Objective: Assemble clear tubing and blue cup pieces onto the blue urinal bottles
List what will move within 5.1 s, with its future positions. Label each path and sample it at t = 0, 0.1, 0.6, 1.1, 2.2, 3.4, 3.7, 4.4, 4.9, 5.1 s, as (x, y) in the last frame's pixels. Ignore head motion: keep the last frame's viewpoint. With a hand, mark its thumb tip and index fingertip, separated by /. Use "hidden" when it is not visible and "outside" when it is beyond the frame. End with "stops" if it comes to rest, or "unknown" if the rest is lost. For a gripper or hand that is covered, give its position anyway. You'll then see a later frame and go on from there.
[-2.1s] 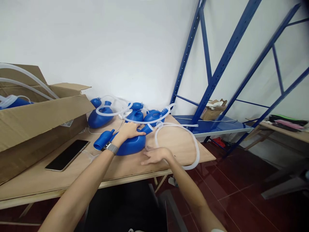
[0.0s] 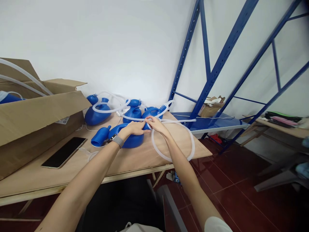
right hand: (144, 119)/(145, 121) (144, 119)/(145, 121) (144, 121)/(144, 121) (146, 121)/(145, 120) (148, 124)/(150, 129) (146, 121)/(150, 127) stops

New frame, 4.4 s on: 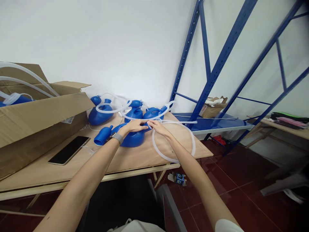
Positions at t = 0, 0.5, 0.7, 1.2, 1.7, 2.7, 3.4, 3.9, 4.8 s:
blue cup with handle: (103, 136) (103, 136) (103, 136) (103, 136) (103, 136) (103, 136) (103, 136) (102, 137) (137, 148)
translucent white lid with strap: (91, 151) (91, 151) (91, 151) (91, 151) (91, 151) (91, 151) (100, 157) (81, 149) (104, 131)
left hand: (148, 127)/(152, 121) (147, 127)/(151, 122) (148, 127)/(152, 122) (148, 127)/(151, 121) (149, 127)/(152, 122) (149, 132)/(152, 123) (103, 155)/(101, 149) (83, 147)/(83, 143) (104, 136)/(105, 129)
right hand: (146, 121)/(151, 126) (146, 122)/(150, 126) (146, 121)/(151, 126) (146, 121)/(151, 126) (146, 121)/(151, 126) (149, 126)/(153, 129) (128, 145)/(127, 141) (111, 142)/(101, 131) (142, 140)/(135, 128)

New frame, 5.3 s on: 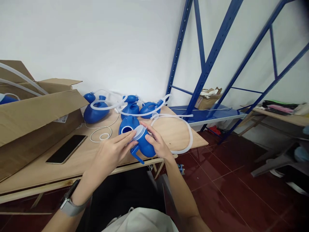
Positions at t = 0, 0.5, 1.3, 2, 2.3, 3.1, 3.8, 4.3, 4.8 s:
blue cup with handle: (145, 146) (148, 144) (146, 149) (148, 141) (145, 141) (143, 145) (145, 142) (151, 142) (150, 144)
translucent white lid with strap: (139, 133) (146, 130) (138, 137) (98, 134) (97, 135) (95, 141) stops
small white plastic ring: (104, 136) (104, 136) (104, 136) (104, 136) (109, 136) (147, 134) (154, 135) (158, 127) (163, 126)
left hand: (134, 143)/(137, 134) (141, 145)/(146, 127) (140, 142)/(139, 129) (104, 137)/(105, 133) unknown
right hand: (144, 135)/(139, 121) (146, 135)/(144, 124) (141, 140)/(138, 126) (147, 126)/(142, 124) (138, 140)/(141, 127) (134, 151)/(136, 125) (134, 151)/(139, 121) (150, 135)/(145, 121) (155, 126)/(142, 122)

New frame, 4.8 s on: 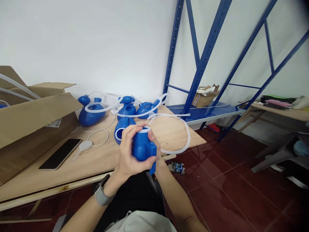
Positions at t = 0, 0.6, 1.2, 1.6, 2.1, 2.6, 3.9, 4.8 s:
blue cup with handle: (142, 146) (144, 135) (138, 133) (136, 141) (140, 143) (147, 138) (147, 137) (149, 139)
translucent white lid with strap: (86, 145) (88, 145) (87, 140) (125, 133) (134, 135) (147, 122) (151, 126) (154, 129)
small white plastic ring: (142, 130) (142, 122) (132, 128) (130, 134) (137, 137) hidden hidden hidden
left hand: (156, 156)/(142, 126) (96, 143)/(95, 138) (94, 138)/(91, 137) (128, 139)/(129, 127) (132, 143)/(139, 131) (127, 147)/(129, 129) (130, 140)/(134, 138) (135, 145)/(131, 153)
right hand: (148, 127)/(136, 123) (141, 128)/(147, 116) (132, 138)/(136, 120) (128, 149)/(134, 120) (132, 148)/(132, 123) (144, 129)/(148, 115) (136, 135)/(151, 119) (139, 138)/(152, 118)

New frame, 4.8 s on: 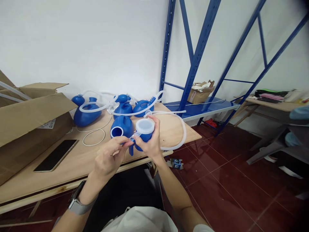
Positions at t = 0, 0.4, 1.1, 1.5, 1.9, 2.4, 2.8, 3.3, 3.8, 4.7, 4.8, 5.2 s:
blue cup with handle: (143, 137) (143, 137) (143, 136) (143, 136) (144, 136) (143, 137) (144, 138) (145, 137) (148, 135) (147, 134) (150, 132) (150, 132)
left hand: (129, 143)/(124, 150) (129, 143)/(130, 134) (129, 139)/(132, 140) (127, 140)/(133, 139) (129, 143)/(136, 139) (129, 145)/(133, 144) (132, 145)/(131, 146) (132, 146)/(131, 145) (129, 143)/(136, 144) (126, 131)/(127, 134) (127, 134)/(126, 138) (129, 133)/(130, 137)
right hand: (133, 135)/(146, 115) (133, 138)/(146, 115) (133, 136)/(144, 116) (133, 135)/(145, 115) (130, 139)/(147, 113) (132, 139)/(143, 115) (132, 139)/(144, 115) (132, 136)/(147, 113) (136, 133)/(148, 112) (141, 133)/(149, 114) stops

